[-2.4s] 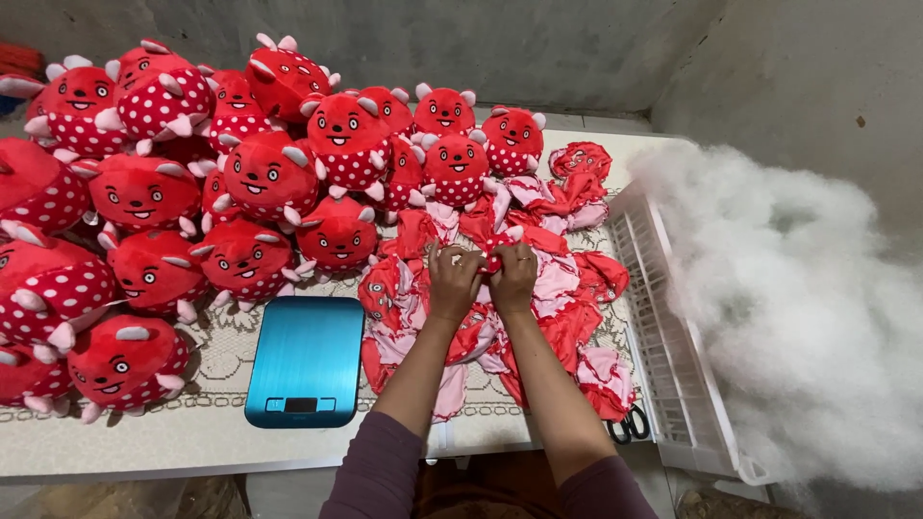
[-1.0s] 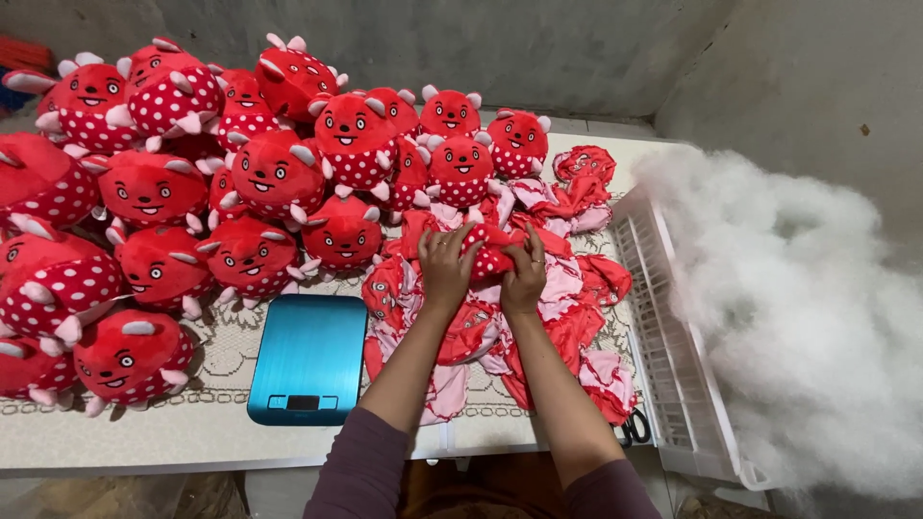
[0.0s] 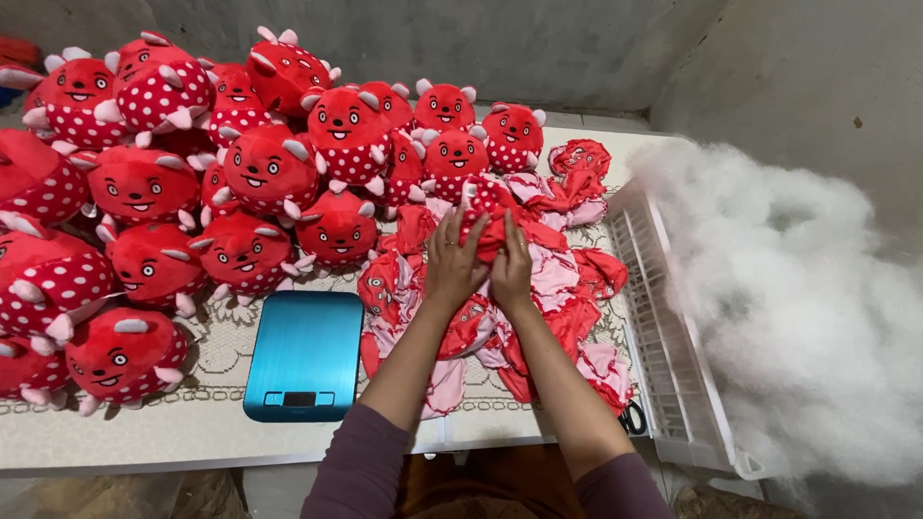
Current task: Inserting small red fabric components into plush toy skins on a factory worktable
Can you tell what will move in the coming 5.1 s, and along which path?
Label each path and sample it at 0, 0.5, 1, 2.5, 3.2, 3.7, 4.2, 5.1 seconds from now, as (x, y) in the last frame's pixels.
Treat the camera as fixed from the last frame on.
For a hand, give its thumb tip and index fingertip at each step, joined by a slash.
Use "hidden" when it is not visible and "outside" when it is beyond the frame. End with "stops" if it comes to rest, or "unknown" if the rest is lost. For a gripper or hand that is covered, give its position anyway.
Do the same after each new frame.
red polka-dot plush toy skin: (485, 219) (481, 237) (484, 240) (483, 240) (486, 259) (473, 244) stops
left hand: (480, 261)/(487, 213) (444, 249)/(456, 212) (476, 244)/(479, 231) (461, 247)/(469, 231) (485, 272)/(490, 247) (443, 257)/(451, 228) (455, 253)/(462, 240) (442, 256)/(446, 242)
right hand: (501, 252)/(503, 213) (508, 244)/(502, 230) (483, 251)/(500, 223) (498, 248)/(492, 240) (482, 258)/(495, 245) (496, 249)/(495, 242) (485, 253)/(486, 233) (504, 253)/(491, 239)

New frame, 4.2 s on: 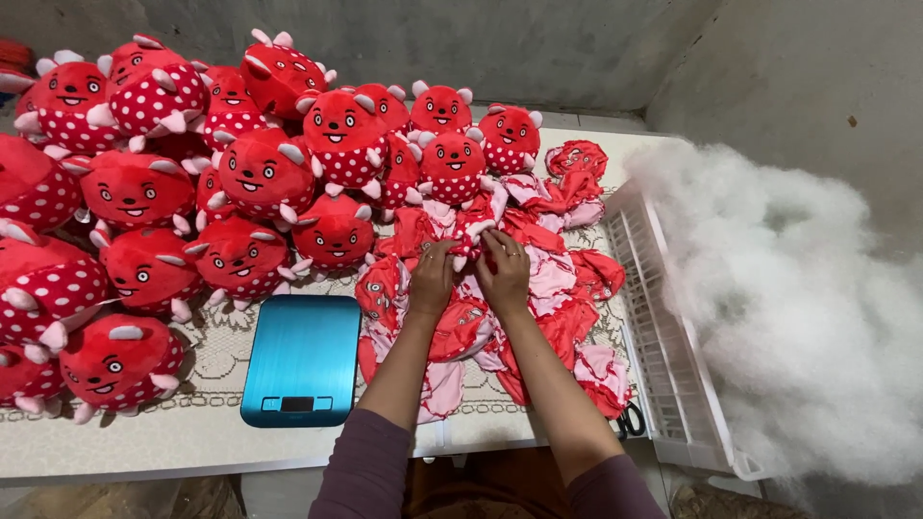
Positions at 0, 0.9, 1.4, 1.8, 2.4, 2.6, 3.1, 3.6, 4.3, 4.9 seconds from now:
left hand: (452, 253)/(459, 240) (439, 256)/(443, 242) (444, 254)/(453, 248) (442, 251)/(442, 260) (437, 251)/(441, 249) (439, 253)/(442, 255) (444, 253)/(452, 232) (446, 256)/(454, 242) (436, 251)/(449, 229) (445, 263)/(464, 247)
right hand: (482, 252)/(483, 233) (501, 253)/(488, 238) (498, 254)/(493, 256) (475, 257)/(462, 246) (484, 263)/(484, 223) (477, 266)/(473, 229) (490, 250)/(475, 234) (464, 269)/(475, 229) (510, 249)/(496, 232) (492, 261)/(477, 255)

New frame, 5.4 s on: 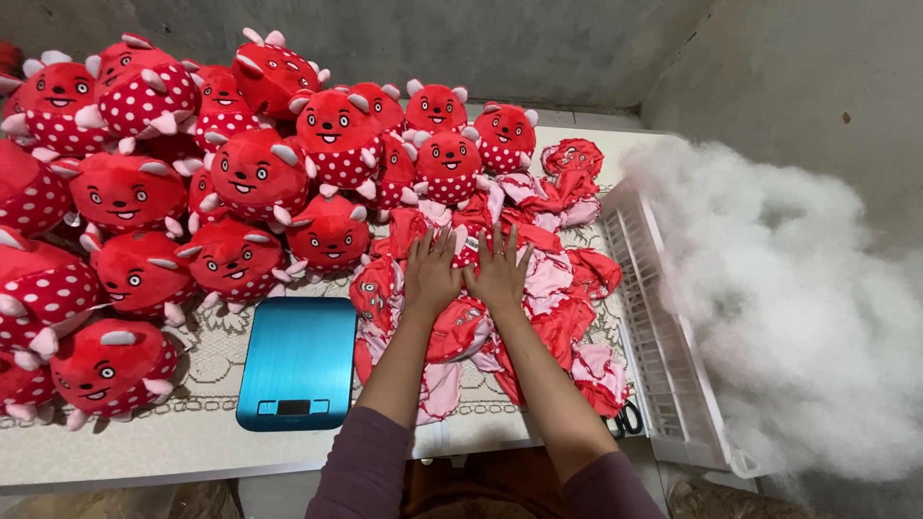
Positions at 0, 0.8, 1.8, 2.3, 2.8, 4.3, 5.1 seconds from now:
red polka-dot plush toy skin: (464, 249) (486, 243) stops
large clump of white stuffing: hidden hidden (597, 245) (616, 241) (597, 235) (585, 258) (623, 279)
left hand: (453, 266)/(456, 234) (533, 231)/(536, 202) (577, 245)/(590, 222) (605, 265)/(625, 218) (558, 237)/(587, 226) (545, 246)/(556, 243) (550, 282)/(556, 269)
right hand: (472, 264)/(481, 230) (547, 233)/(547, 212) (572, 256)/(590, 237) (626, 274)/(640, 218) (593, 280)/(603, 220) (606, 268)/(606, 257) (551, 276)/(545, 243)

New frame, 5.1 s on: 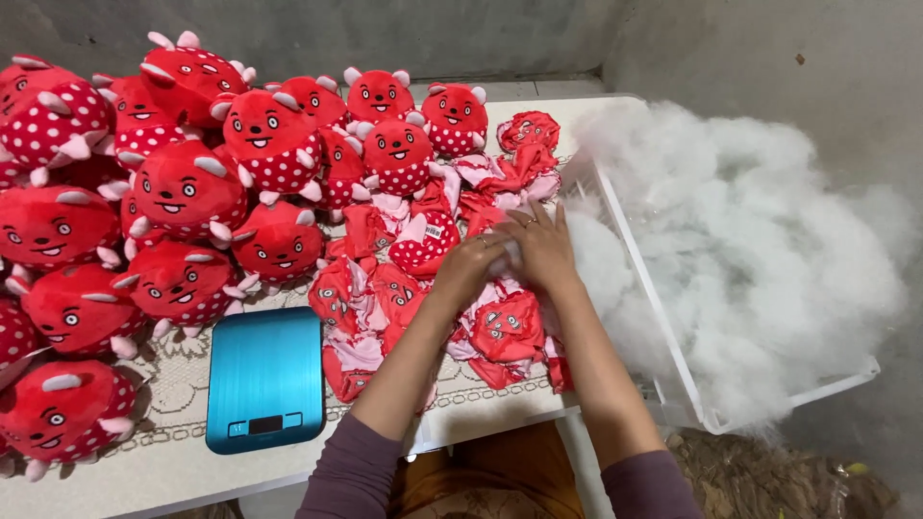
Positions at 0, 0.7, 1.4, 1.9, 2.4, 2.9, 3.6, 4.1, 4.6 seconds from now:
red polka-dot plush toy skin: (424, 244) (424, 244) (424, 244) (424, 244) (424, 244) (424, 244) (413, 250) (405, 253) (406, 234)
large clump of white stuffing: (577, 257) (594, 274) (572, 264) (572, 264) (572, 264) (582, 270) (553, 257) stops
small tuft of white stuffing: hidden (497, 237) (465, 229) (449, 232) (420, 227) (392, 222) (425, 225) (416, 241) (422, 256)
left hand: (506, 268)/(510, 254) (463, 249)/(475, 242) (464, 241)/(451, 201) (437, 237)/(446, 211) (412, 223)/(413, 211) (404, 220)/(388, 208) (436, 236)/(409, 209) (403, 242)/(404, 235) (418, 244)/(402, 238)
right hand: (508, 261)/(498, 228) (536, 243)/(530, 220) (470, 247)/(458, 201) (466, 237)/(451, 204) (424, 236)/(409, 198) (489, 216)/(494, 191) (444, 231)/(429, 204) (428, 249)/(414, 229) (433, 252)/(423, 241)

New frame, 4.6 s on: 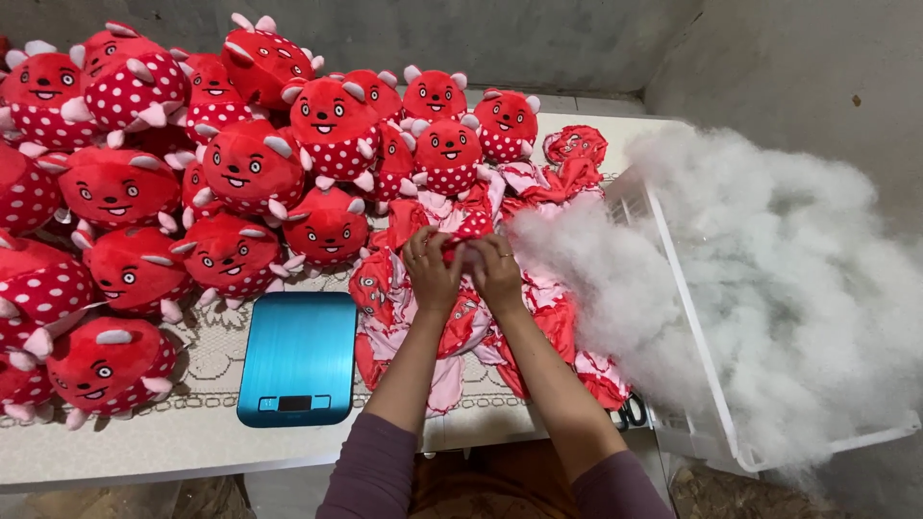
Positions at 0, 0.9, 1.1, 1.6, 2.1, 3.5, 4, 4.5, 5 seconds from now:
left hand: (462, 243)/(447, 235) (475, 242)/(456, 215) (461, 241)/(446, 217) (448, 241)/(446, 236) (456, 243)/(450, 234) (447, 241)/(438, 229) (441, 222)/(446, 217) (460, 242)/(461, 230) (461, 235)/(455, 231)
right hand: (475, 253)/(467, 240) (491, 241)/(486, 222) (485, 242)/(479, 223) (462, 250)/(471, 229) (468, 249)/(463, 232) (474, 209)/(481, 214) (483, 219)/(490, 224) stops

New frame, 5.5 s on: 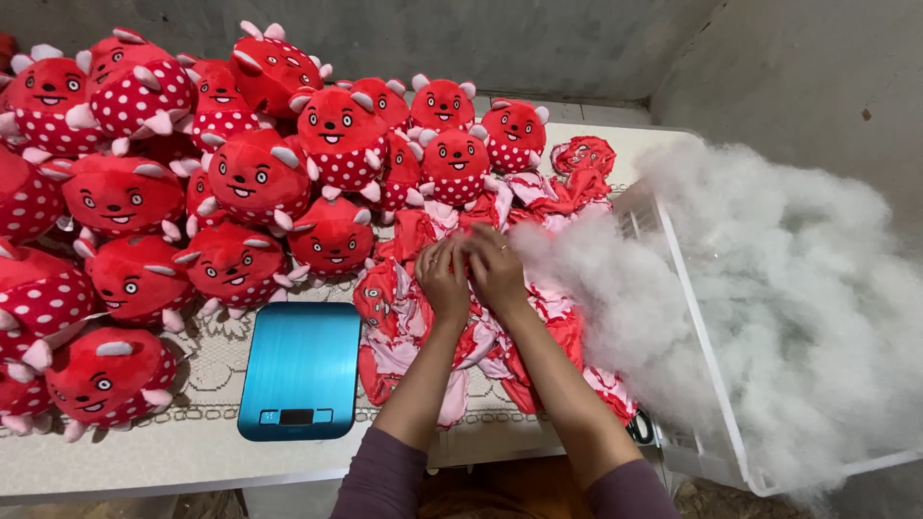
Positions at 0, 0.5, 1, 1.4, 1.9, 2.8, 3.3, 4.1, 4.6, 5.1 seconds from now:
red polka-dot plush toy skin: (469, 241) (469, 242) (475, 241) (474, 246) (475, 244) (482, 243) (484, 252) (480, 260) stops
left hand: (458, 247)/(456, 242) (469, 249)/(468, 240) (473, 248)/(473, 239) (467, 252)/(469, 239) (471, 248)/(475, 236) (485, 259)/(487, 233) (473, 259)/(472, 229) (478, 259)/(469, 226) (495, 260)/(476, 231) (491, 263)/(473, 231)
right hand: (473, 249)/(464, 241) (473, 248)/(475, 224) (481, 246)/(485, 232) (482, 254)/(480, 225) (478, 243)/(474, 230) (495, 233)/(496, 229) (493, 253)/(487, 228) (487, 249)/(480, 236) (488, 247)/(471, 223) (483, 248)/(474, 228)

